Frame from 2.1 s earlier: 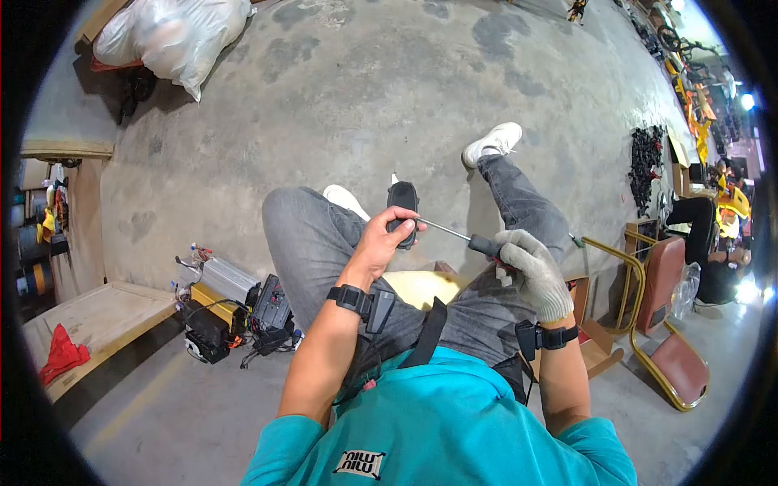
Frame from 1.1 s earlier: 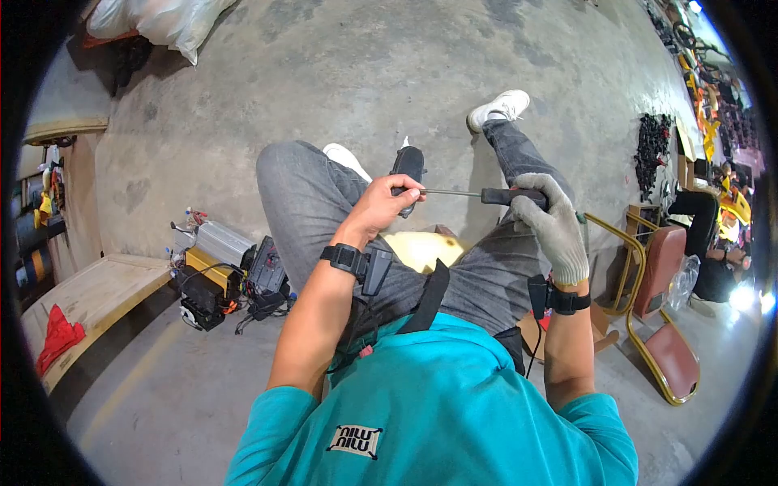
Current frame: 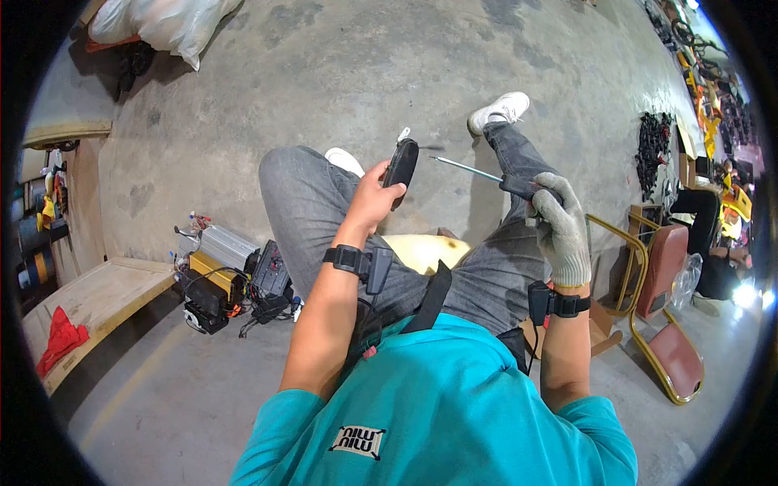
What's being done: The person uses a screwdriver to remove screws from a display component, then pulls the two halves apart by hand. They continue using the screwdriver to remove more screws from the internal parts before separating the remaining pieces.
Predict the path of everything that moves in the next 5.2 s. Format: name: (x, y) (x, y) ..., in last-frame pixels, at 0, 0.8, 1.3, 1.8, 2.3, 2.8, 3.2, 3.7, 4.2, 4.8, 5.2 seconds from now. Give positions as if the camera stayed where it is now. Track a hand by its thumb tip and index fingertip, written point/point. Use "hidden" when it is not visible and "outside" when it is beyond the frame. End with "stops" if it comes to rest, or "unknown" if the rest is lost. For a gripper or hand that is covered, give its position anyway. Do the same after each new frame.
black oval display unit with metal bracket: (400, 169) (404, 161) (409, 164) (410, 166) (412, 168) (413, 169) (414, 170) (416, 170) (419, 172) (413, 169) (432, 193)
screwdriver with black and red handle: (511, 183) (498, 194) (494, 195) (490, 196) (488, 197) (487, 201) (488, 201) (489, 204) (491, 206) (501, 203) (502, 173)
left hand: (404, 187)/(401, 166) (387, 159)/(407, 150) (400, 167)/(413, 157) (402, 169)/(415, 161) (404, 171)/(414, 164) (406, 172)/(413, 165) (410, 175)/(413, 164) (411, 175)/(413, 163) (413, 179)/(414, 165) (413, 176)/(409, 163) (419, 183)/(430, 176)
right hand: (542, 194)/(537, 182) (530, 200)/(529, 185) (524, 202)/(523, 188) (521, 203)/(520, 189) (519, 210)/(520, 190) (521, 206)/(520, 186) (521, 207)/(522, 183) (522, 206)/(525, 183) (524, 207)/(520, 193) (538, 190)/(524, 195) (491, 199)/(489, 183)

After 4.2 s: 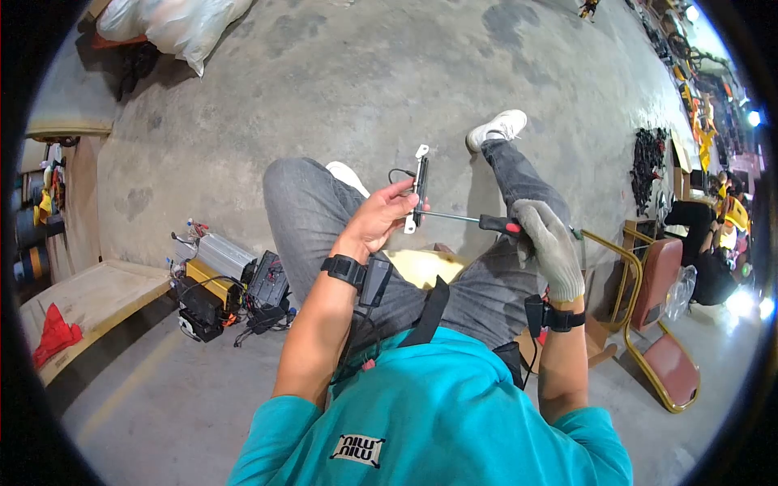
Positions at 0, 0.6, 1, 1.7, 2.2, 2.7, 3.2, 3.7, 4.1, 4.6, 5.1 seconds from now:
black oval display unit with metal bracket: (421, 188) (414, 185) (432, 209) (436, 188) (406, 187) (376, 185) (393, 193) (398, 198) (395, 196) (408, 197) (418, 203)
screwdriver with black and red handle: (490, 222) (500, 219) (501, 191) (490, 191) (437, 208) (442, 171) (422, 164) (417, 162) (431, 149) (483, 214) (482, 243)
left hand: (414, 195)/(415, 181) (414, 192)/(410, 179) (421, 199)/(430, 192) (409, 183)/(430, 185) (394, 173)/(415, 170) (378, 179)/(385, 172) (395, 189)/(397, 191) (399, 192)/(402, 195) (398, 191)/(393, 184) (412, 194)/(421, 185) (422, 196)/(433, 192)
right hand: (522, 224)/(518, 210) (536, 207)/(522, 212) (490, 216)/(489, 201) (468, 202)/(463, 191) (418, 223)/(418, 213) (440, 168)/(441, 180) (419, 165)/(422, 178) (415, 162)/(416, 174) (431, 150)/(431, 162) (494, 225)/(487, 231) (495, 257)/(484, 261)

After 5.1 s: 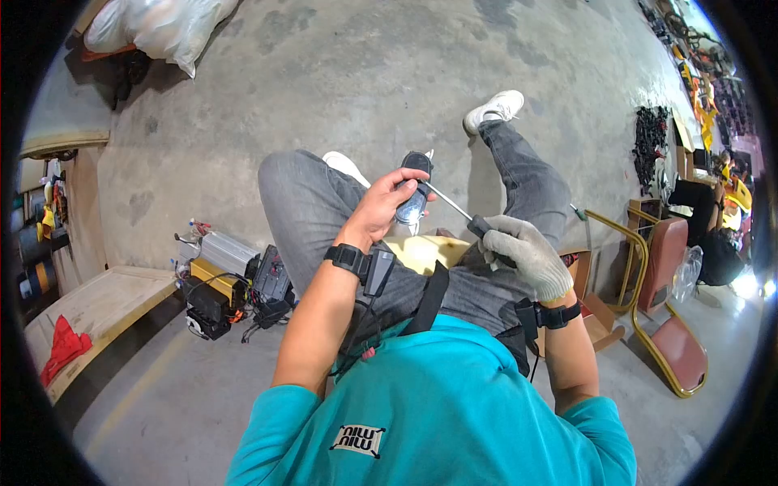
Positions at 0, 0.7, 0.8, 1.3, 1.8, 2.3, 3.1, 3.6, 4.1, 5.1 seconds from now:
screwdriver with black and red handle: (479, 226) (483, 234) (483, 233) (491, 208) (492, 201) (503, 189) (500, 182) stops
left hand: (417, 180)/(428, 176) (418, 187)/(424, 188) (419, 190)/(424, 190) (418, 182)/(421, 183) (417, 177)/(421, 180) (405, 173)/(405, 154) (411, 174)/(414, 153) stops
right hand: (492, 240)/(482, 244) (493, 249)/(483, 242) (495, 249)/(485, 236) (517, 212)/(521, 196) (517, 213)/(521, 193) (529, 203)/(530, 188) (528, 196)/(529, 183) (529, 196)/(530, 184) (527, 200)/(527, 188) (531, 195)/(530, 182)

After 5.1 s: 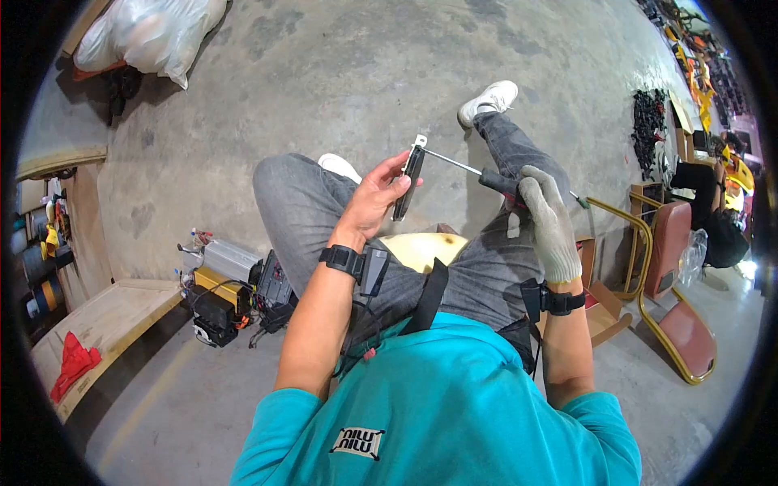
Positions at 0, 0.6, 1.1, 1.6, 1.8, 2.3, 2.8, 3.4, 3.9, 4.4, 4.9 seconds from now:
black oval display unit with metal bracket: (408, 181) (408, 180) (408, 181) (408, 181) (408, 180) (409, 181) (407, 181) (407, 181) (406, 180) (404, 180) (389, 178)
screwdriver with black and red handle: (490, 180) (489, 179) (488, 179) (488, 182) (487, 179) (487, 180) (487, 177) (486, 180) (484, 178) (483, 175) (483, 145)
left hand: (410, 178)/(410, 153) (410, 178)/(410, 152) (411, 179)/(410, 154) (411, 179)/(409, 153) (410, 178)/(409, 153) (412, 178)/(411, 153) (410, 178)/(409, 153) (412, 178)/(411, 153) (410, 177)/(410, 154) (408, 176)/(407, 153) (384, 163)/(386, 152)
right hand: (526, 187)/(524, 173) (524, 189)/(525, 173) (520, 190)/(523, 172) (521, 187)/(521, 174) (522, 186)/(524, 171) (520, 189)/(520, 173) (520, 186)/(526, 165) (517, 186)/(515, 174) (518, 181)/(513, 170) (515, 179)/(512, 172) (510, 147)/(503, 150)

